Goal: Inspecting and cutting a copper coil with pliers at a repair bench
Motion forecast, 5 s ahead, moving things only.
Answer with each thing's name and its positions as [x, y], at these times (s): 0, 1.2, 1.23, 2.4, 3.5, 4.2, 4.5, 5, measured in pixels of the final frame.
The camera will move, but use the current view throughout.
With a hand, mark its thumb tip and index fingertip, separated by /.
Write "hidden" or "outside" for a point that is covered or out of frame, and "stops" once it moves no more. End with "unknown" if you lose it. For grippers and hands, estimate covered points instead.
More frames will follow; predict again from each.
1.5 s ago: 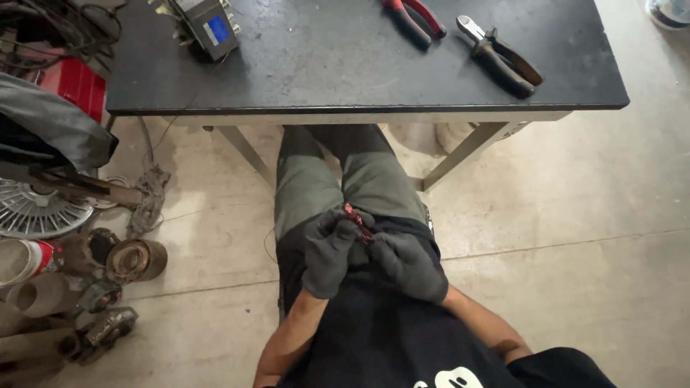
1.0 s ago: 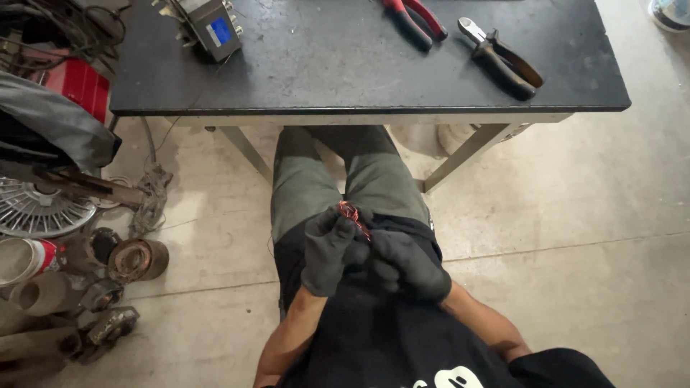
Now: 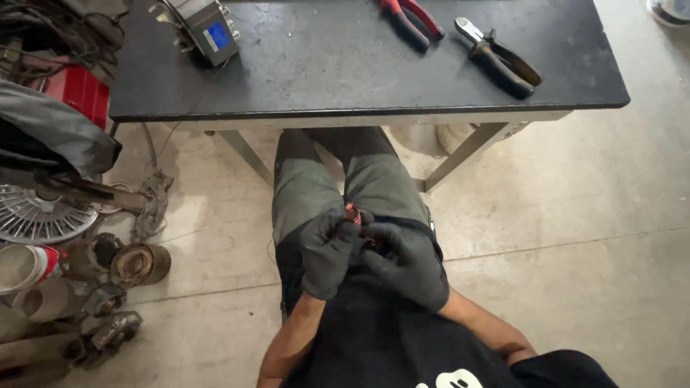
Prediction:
twisted copper wire bundle: [357, 220] [370, 213] [370, 214] [373, 218] [365, 226] stops
left hand: [363, 212]/[361, 222] [372, 214]/[370, 225] [372, 215]/[370, 226] [361, 218]/[363, 216] [370, 222]/[368, 227] [371, 226]/[371, 246] [369, 229]/[373, 226] [364, 224]/[364, 222]
right hand: [360, 248]/[360, 223] [376, 237]/[373, 253] [379, 237]/[373, 248] [386, 242]/[379, 247] [378, 243]/[373, 229] [377, 247]/[379, 270] [386, 243]/[373, 235] [387, 245]/[384, 267]

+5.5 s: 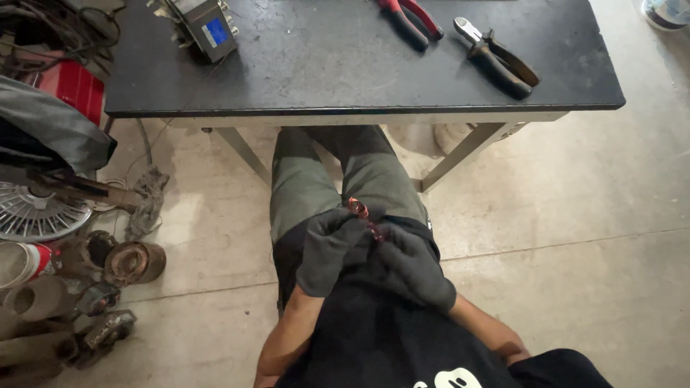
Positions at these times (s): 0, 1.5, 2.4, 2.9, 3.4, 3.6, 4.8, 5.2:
twisted copper wire bundle: [365, 218] [362, 218] [355, 202] [350, 209] [356, 214] stops
left hand: [376, 217]/[373, 231] [362, 208]/[364, 224] [354, 203]/[362, 215] [349, 203]/[348, 206] [349, 208]/[355, 224] [342, 207]/[351, 224] [336, 219]/[348, 212] [346, 201]/[345, 226]
right hand: [369, 245]/[362, 223] [362, 242]/[353, 258] [372, 230]/[365, 227] [368, 233]/[363, 232] [377, 247]/[373, 238] [387, 248]/[394, 282] [372, 251]/[383, 263] [374, 244]/[373, 239]

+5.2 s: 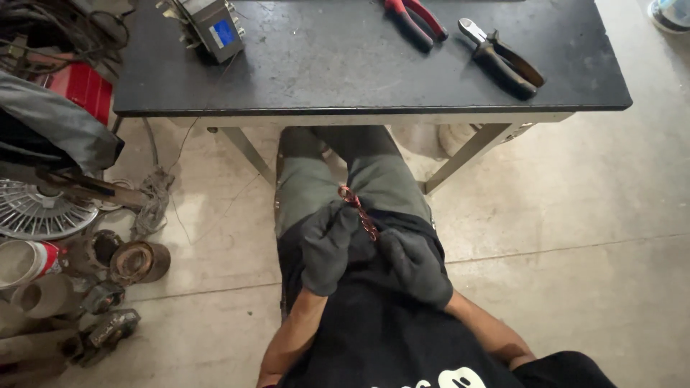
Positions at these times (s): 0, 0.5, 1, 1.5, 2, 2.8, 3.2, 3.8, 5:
left hand: [350, 201]/[349, 226] [351, 203]/[359, 211] [348, 211]/[360, 216] [350, 199]/[356, 211] [350, 202]/[356, 205] [343, 207]/[351, 212] [343, 207]/[357, 220] [345, 204]/[356, 214] [359, 213]/[365, 218]
right hand: [377, 245]/[377, 240] [374, 243]/[367, 236] [388, 244]/[395, 272] [379, 236]/[371, 224] [375, 235]/[366, 226] [376, 239]/[368, 234] [386, 235]/[384, 254] [373, 247]/[371, 252] [380, 258]/[381, 228]

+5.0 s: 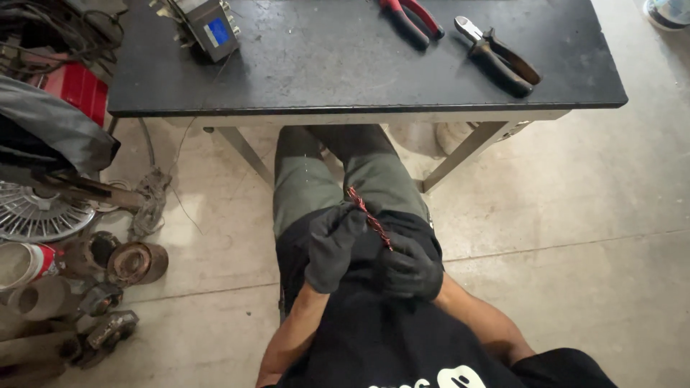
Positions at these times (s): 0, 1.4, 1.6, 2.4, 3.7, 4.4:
twisted copper wire bundle: [370, 217] [366, 212] [370, 217] [373, 219] [361, 205] [363, 206]
left hand: [357, 211]/[364, 217] [349, 209]/[359, 208] [360, 207]/[368, 217] [361, 214]/[364, 214] [354, 202]/[356, 205] [354, 204]/[357, 210]
right hand: [378, 257]/[379, 227] [380, 234]/[378, 233] [377, 237]/[375, 235] [385, 230]/[375, 226] [379, 237]/[372, 231] [376, 245]/[373, 229]

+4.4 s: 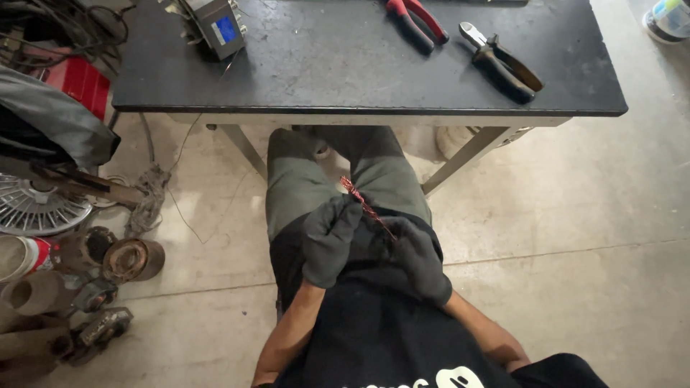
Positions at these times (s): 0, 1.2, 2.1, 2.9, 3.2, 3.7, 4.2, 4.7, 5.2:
right hand: [377, 245]/[375, 230] [381, 253]/[382, 241] [381, 232]/[377, 223] [384, 244]/[389, 234] [380, 261]/[401, 224] [384, 230]/[383, 224] [381, 241]/[378, 223] [383, 235]/[378, 227] [390, 237]/[383, 222]

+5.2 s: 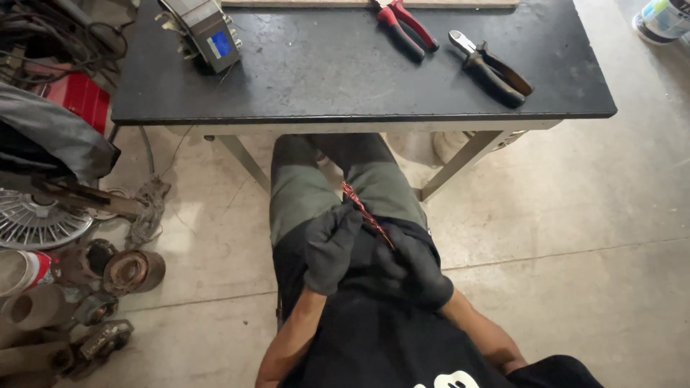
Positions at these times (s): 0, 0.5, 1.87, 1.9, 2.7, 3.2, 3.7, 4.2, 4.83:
right hand: [387, 242]/[378, 228] [381, 245]/[383, 237] [374, 253]/[376, 233] [376, 252]/[377, 232] [350, 241]/[341, 243] [394, 246]/[408, 273] [385, 240]/[378, 234] [380, 239]/[377, 235] [386, 240]/[379, 233]

